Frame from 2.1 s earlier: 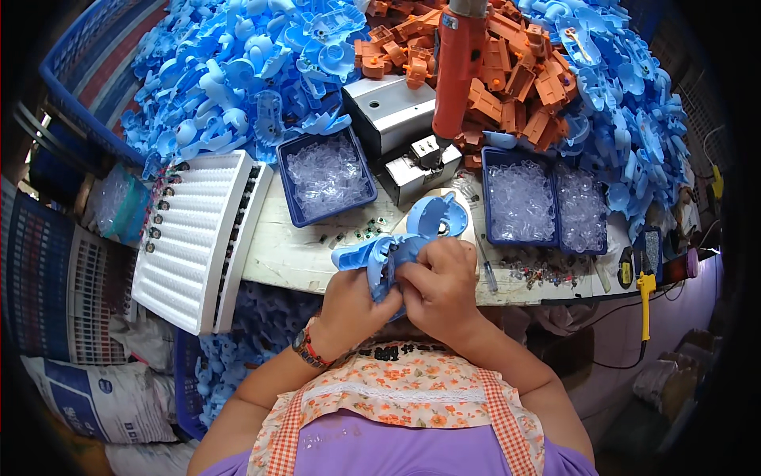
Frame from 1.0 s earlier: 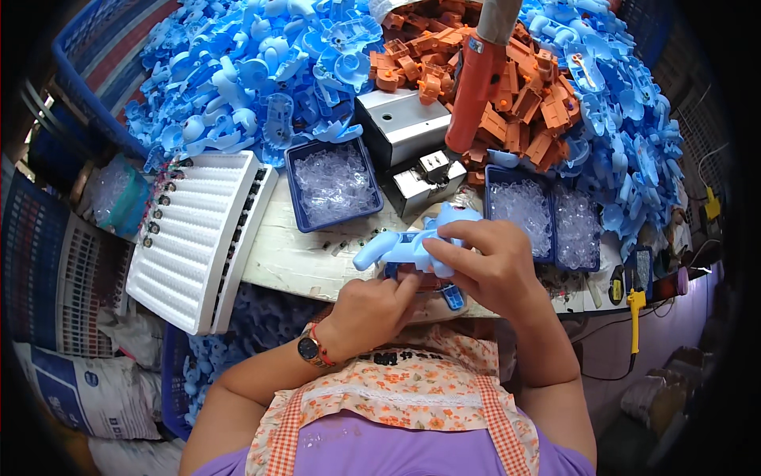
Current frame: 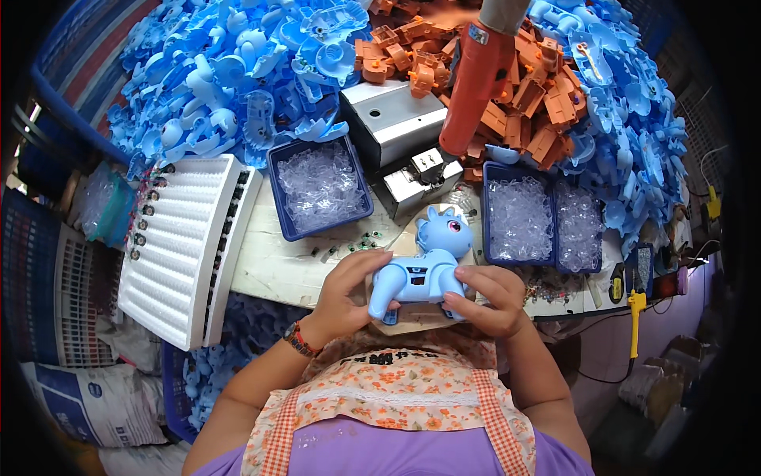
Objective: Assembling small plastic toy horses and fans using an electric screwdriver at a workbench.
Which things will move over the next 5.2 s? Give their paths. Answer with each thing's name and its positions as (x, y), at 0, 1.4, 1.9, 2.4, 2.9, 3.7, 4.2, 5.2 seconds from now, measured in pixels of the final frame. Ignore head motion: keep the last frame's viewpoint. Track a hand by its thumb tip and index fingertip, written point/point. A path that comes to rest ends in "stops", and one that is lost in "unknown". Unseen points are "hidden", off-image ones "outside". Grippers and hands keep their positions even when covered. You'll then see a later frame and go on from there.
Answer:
light blue plastic toy horse: (426, 270) (431, 267) (431, 271) (438, 272) stops
orange electric screwdriver: (474, 89) (474, 89) (474, 89) (475, 89) (498, 125) (477, 134) (480, 143) (473, 142)
left hand: (399, 309)/(392, 255) (419, 252)/(426, 219) (440, 251)/(445, 216) (446, 251)/(444, 221) (447, 250)/(442, 219) stops
right hand: (454, 300)/(448, 299) (440, 314)/(450, 272) (452, 316)/(453, 273) (431, 86)/(452, 57) (457, 117)/(475, 87) (437, 134)/(451, 116) (439, 145)/(451, 113) (433, 146)/(442, 125)

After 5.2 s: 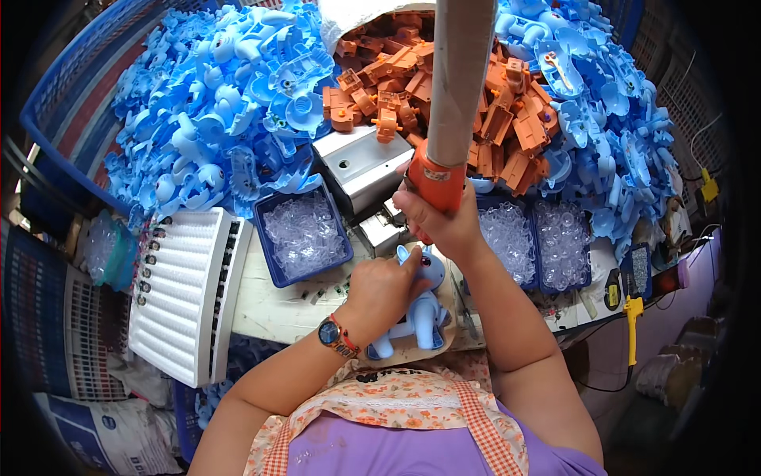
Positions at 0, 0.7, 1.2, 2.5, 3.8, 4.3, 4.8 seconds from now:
orange electric screwdriver: (435, 186) (472, 175) (485, 211) (468, 163) (444, 226) (472, 186) (519, 207)
left hand: (424, 285)/(417, 254) (417, 285)/(417, 261) (419, 286)/(422, 264) (378, 343)/(371, 305) (382, 342)/(376, 308) unknown
right hand: (394, 197)/(404, 172) (421, 183)/(434, 155) (435, 217)/(447, 187) (421, 154)/(439, 131) (387, 245)/(395, 214) (411, 196)/(416, 174) (462, 208)/(467, 174)

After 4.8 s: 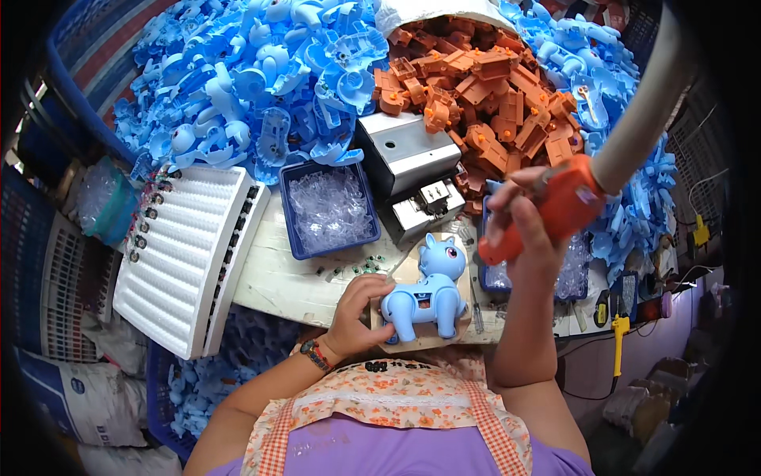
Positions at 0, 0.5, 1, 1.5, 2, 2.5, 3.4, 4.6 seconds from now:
light blue plastic toy horse: (429, 293) (432, 293) (428, 294) (423, 292) (416, 300) (412, 304) (423, 293) (400, 319)
orange electric screwdriver: (553, 209) (536, 276) (541, 243) (507, 176) (443, 217) (418, 233) (490, 165) (406, 250)
left hand: (392, 323)/(392, 289) (388, 324)/(390, 289) (392, 323)/(393, 289) (394, 324)/(395, 287) (395, 327)/(397, 283) (393, 329)/(393, 290) (405, 340)/(395, 277) (407, 341)/(399, 284)
right hand: (515, 199)/(518, 172) (490, 292)/(494, 248) (513, 266)/(497, 223) (478, 160)/(485, 142) (392, 243)/(394, 193) (359, 270)/(369, 224) (457, 154)/(470, 138) (347, 288)/(358, 246)

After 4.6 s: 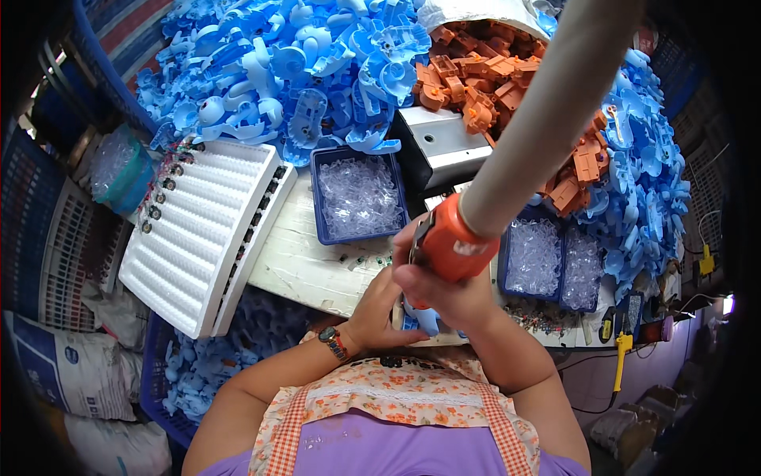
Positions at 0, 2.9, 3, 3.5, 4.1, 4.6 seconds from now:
light blue plastic toy horse: (428, 313) (453, 288) stops
orange electric screwdriver: (452, 243) (534, 143) stops
left hand: (424, 337)/(422, 279) outside (507, 422)/(502, 403) (367, 192)/(370, 188) (351, 184)/(356, 176) (362, 200)/(368, 189)
right hand: (388, 276)/(401, 234) (523, 220)/(536, 191) (540, 250)/(546, 228) (542, 255)/(542, 245) (563, 255)/(562, 243) (549, 270)/(549, 254)

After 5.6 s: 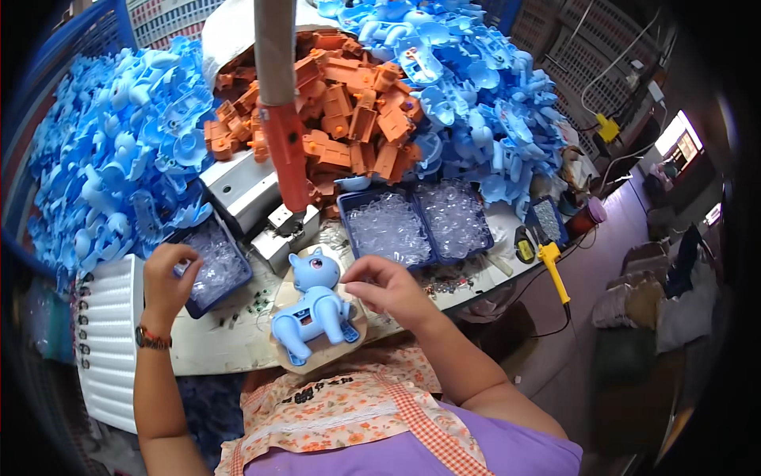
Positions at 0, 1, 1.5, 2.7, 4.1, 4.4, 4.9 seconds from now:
left hand: (201, 265)/(196, 261) (305, 321)/(304, 311) (301, 319)/(301, 309) (304, 322)/(301, 313) (299, 324)/(301, 312) stops
right hand: (345, 289)/(342, 280) (320, 313)/(316, 305) (323, 317)/(321, 303) (321, 311)/(323, 300) (322, 316)/(319, 306) stops

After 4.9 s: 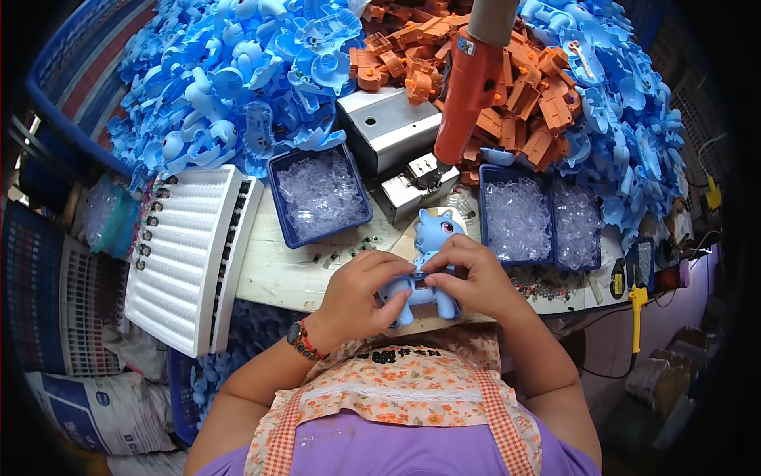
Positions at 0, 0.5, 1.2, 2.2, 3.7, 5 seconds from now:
light blue plastic toy horse: (426, 271) (425, 270) (425, 273) (425, 273) (428, 263) (395, 245)
left hand: (404, 290)/(410, 270) (397, 288)/(401, 262) (312, 196)/(313, 184) (410, 262)/(414, 246) (415, 311)/(414, 279) (371, 274)/(376, 253)
right hand: (430, 283)/(427, 269) (432, 286)/(437, 273) (527, 228)/(531, 215) (430, 269)/(424, 246) (435, 290)/(424, 274) (435, 276)/(431, 250)

